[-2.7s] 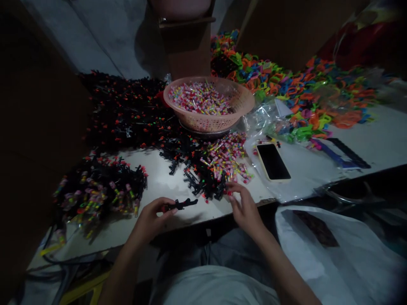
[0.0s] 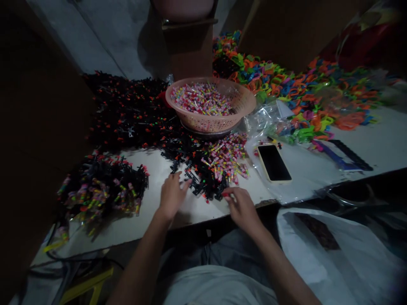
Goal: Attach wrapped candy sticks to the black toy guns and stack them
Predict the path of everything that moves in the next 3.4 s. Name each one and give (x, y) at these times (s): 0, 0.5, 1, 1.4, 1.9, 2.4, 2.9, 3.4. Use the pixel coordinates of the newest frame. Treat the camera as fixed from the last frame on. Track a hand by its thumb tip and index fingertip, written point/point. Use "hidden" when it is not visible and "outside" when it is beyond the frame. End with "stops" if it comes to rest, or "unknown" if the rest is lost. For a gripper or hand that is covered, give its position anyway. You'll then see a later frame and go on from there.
black toy gun: hidden hidden (176, 178) (172, 188) (181, 204) (186, 209) (187, 201) (197, 206)
pink wrapped candy stick: (227, 196) (229, 193) (240, 198) (277, 181) (276, 169) (274, 158) (208, 217) (210, 221)
right hand: (227, 196)/(223, 195) (228, 196)/(226, 194) (232, 196)/(234, 194) (266, 172)/(274, 175) (261, 162)/(275, 159) (258, 159)/(270, 157) (204, 220)/(201, 210) (204, 226)/(200, 218)

